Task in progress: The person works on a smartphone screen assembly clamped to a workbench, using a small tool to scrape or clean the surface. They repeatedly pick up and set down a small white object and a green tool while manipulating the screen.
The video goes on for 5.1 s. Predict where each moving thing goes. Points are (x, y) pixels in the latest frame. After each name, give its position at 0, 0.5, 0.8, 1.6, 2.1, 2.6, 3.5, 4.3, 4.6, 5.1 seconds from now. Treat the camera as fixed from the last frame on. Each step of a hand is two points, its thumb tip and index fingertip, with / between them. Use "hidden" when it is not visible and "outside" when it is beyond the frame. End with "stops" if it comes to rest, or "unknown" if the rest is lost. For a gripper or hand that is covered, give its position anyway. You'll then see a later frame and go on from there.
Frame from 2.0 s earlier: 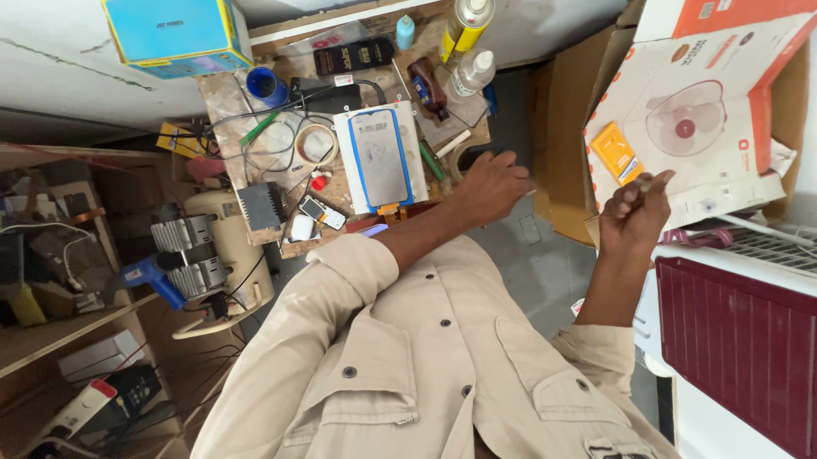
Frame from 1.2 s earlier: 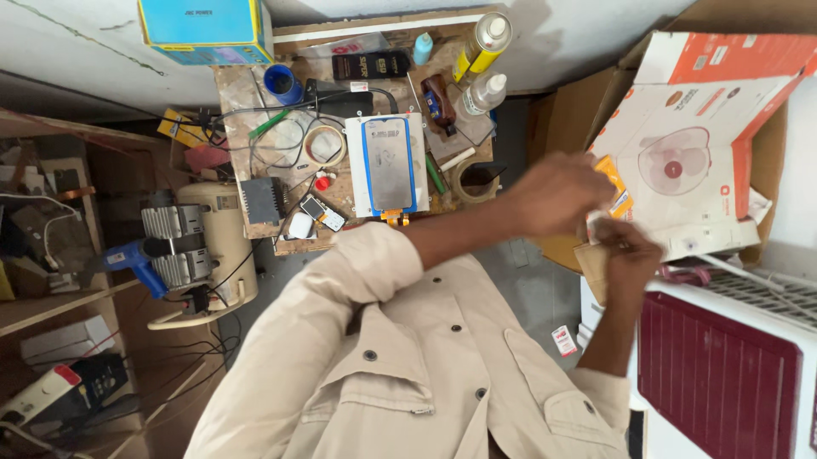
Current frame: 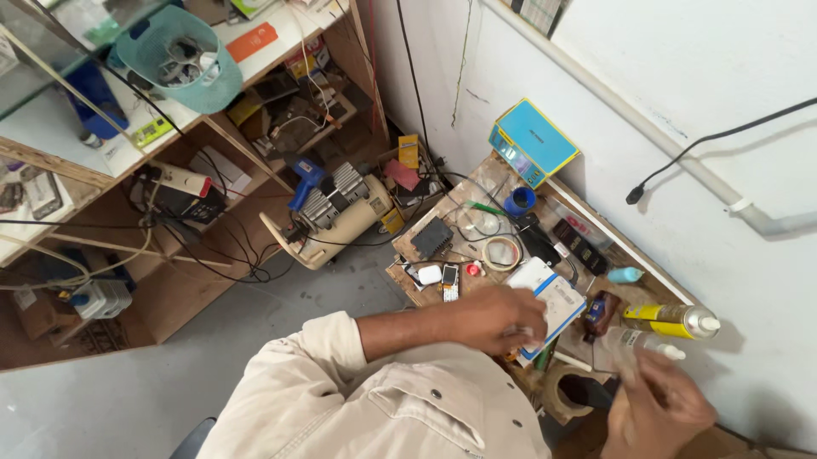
wire spool with green label: hidden hidden hidden hidden hidden hidden (522, 343) (579, 333) (597, 330) (614, 282)
small wire-wrapped stick handle: (625, 363) hidden hidden (549, 364) (553, 356) (568, 356) (597, 354) (588, 411) (642, 423) hidden
left hand: (536, 345)/(537, 341) (548, 347)/(547, 341) (546, 342)/(544, 336) (547, 344)/(546, 339) (543, 341)/(537, 335) (540, 358)/(539, 353) (530, 367)/(544, 365) (530, 345)/(558, 354) (595, 345)/(609, 338) (612, 294)/(625, 288)
right hand: (592, 366)/(601, 362) (552, 370)/(555, 359) (542, 364)/(542, 351) (552, 362)/(552, 354) (533, 352)/(541, 338) (561, 347)/(567, 335) (577, 350)/(651, 320) (584, 413)/(577, 380) (646, 418)/(641, 412) (635, 382)/(646, 374)

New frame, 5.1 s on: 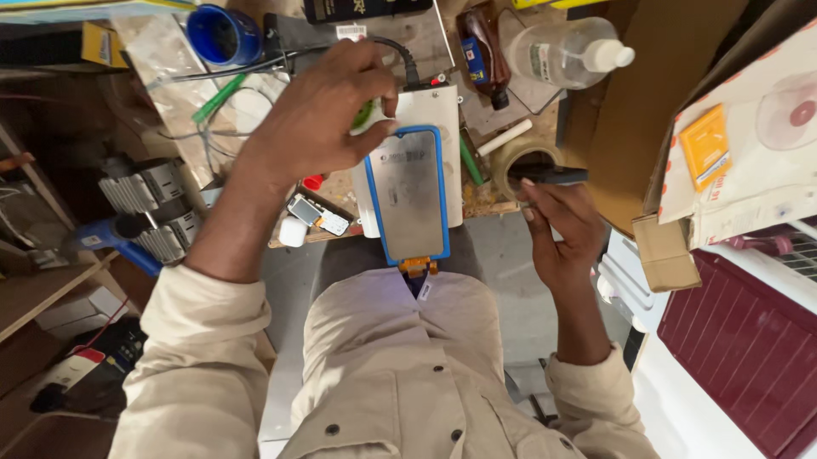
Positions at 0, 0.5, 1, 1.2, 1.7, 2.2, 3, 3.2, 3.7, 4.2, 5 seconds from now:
wire spool with green label: (363, 115) (348, 101) (328, 107) (289, 119) (236, 172) (256, 272) hidden hidden hidden hidden hidden
left hand: (384, 132)/(383, 109) (357, 128)/(378, 100) (358, 124)/(358, 105) (321, 124)/(330, 109) (275, 169)/(292, 147) (284, 273)/(303, 234) (345, 317)/(353, 276) (315, 337)/(324, 296) (310, 282)/(324, 256) (314, 247)/(315, 231) (271, 169)/(251, 171)
right hand: (526, 205)/(527, 187) (512, 206)/(511, 186) (496, 205)/(490, 189) (481, 202)/(472, 190) (477, 205)/(472, 195) (482, 223)/(484, 214) (541, 228)/(546, 223) (478, 240)/(483, 237) (529, 264)/(538, 266) (529, 156)/(536, 157) (507, 194)/(514, 188)

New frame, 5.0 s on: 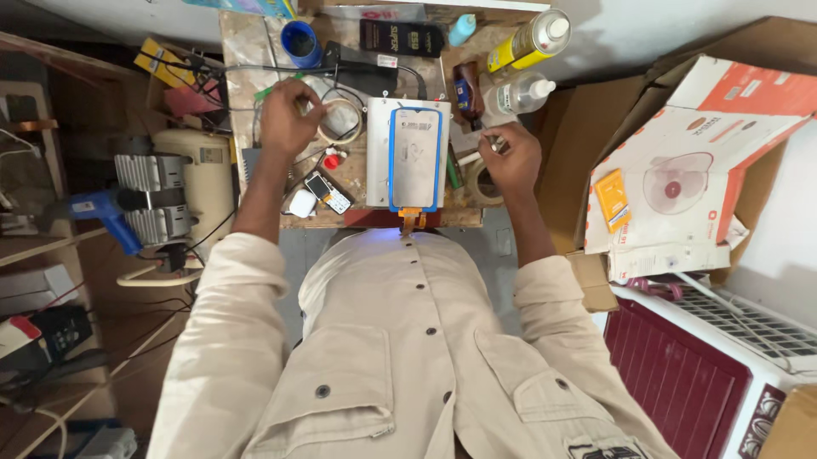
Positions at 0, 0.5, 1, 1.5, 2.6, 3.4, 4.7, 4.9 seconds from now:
left hand: (330, 110)/(318, 107) (354, 145)/(350, 145) (377, 145)/(367, 145) (385, 142)/(377, 143) (353, 182)/(347, 183) (362, 204)/(368, 180) (368, 197)/(362, 182) (387, 182)/(378, 180)
right hand: (488, 139)/(493, 133) (512, 178)/(519, 173) (530, 174)/(536, 171) (538, 178)/(546, 176) (505, 202)/(511, 196) (512, 211)/(518, 205) (510, 195)/(515, 190) (511, 195)/(517, 191)

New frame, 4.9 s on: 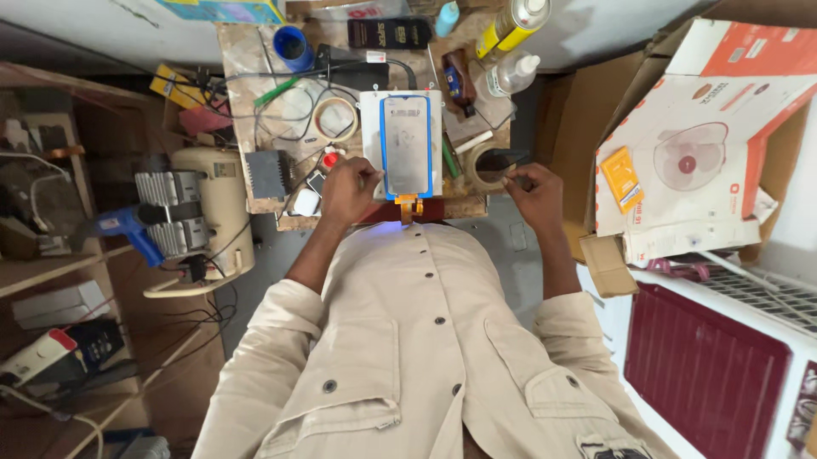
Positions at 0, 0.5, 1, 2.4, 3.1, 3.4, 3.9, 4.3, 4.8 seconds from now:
left hand: (381, 174)/(372, 173) (383, 167)/(383, 173) (461, 199)/(467, 197) (382, 196)/(384, 185) (361, 235)/(363, 230) (340, 225)/(339, 219) (364, 253)/(369, 245) (358, 263)/(366, 253) (356, 240)/(356, 228)
right hand: (507, 181)/(512, 176) (510, 174)/(514, 174) (525, 231)/(528, 232) (416, 189)/(413, 181) (445, 137)/(439, 120) (429, 206)/(424, 192) (450, 172)/(445, 163) (429, 193)/(426, 186) (409, 231)/(402, 218)

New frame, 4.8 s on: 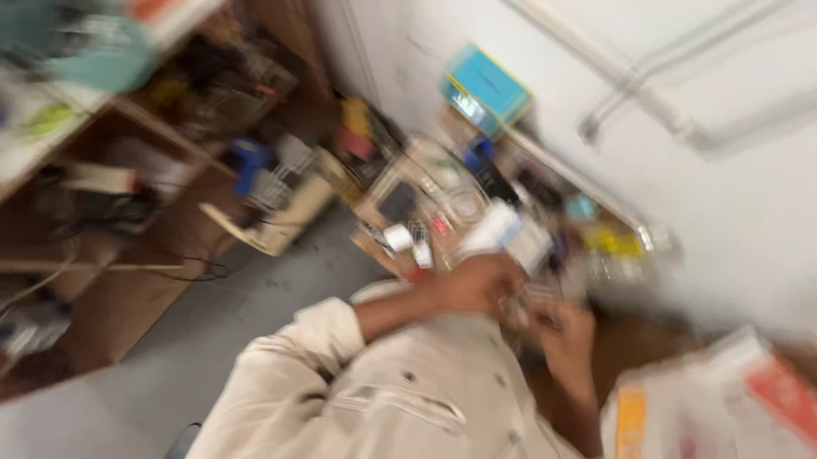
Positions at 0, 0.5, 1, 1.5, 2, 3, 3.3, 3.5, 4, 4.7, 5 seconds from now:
wire spool with green label: hidden (522, 279) (522, 268) (573, 267) (548, 275) (503, 282) (493, 263) (486, 252) (493, 270) hidden hidden
small wire-wrapped stick handle: hidden (555, 301) hidden hidden hidden (598, 281) (606, 283) (571, 279) (584, 279) (513, 288) (536, 291)
left hand: (510, 296)/(518, 289) (529, 250)/(546, 258) (507, 219)/(520, 213) (531, 242)/(535, 257) (554, 270)/(578, 258) (527, 268)/(516, 274) (509, 243)/(510, 250) (512, 233)/(506, 241) (498, 259)/(513, 261) (492, 279)/(490, 275) (497, 280)/(494, 278)
right hand: (530, 318)/(532, 306) (551, 298)/(556, 285) (529, 289)/(543, 278) (576, 286)/(581, 274) (545, 290)/(561, 277) (590, 272)/(599, 270) (601, 275)/(611, 270) (564, 287)/(571, 269) (585, 280)/(584, 270) (508, 283)/(507, 274) (521, 289)/(528, 283)

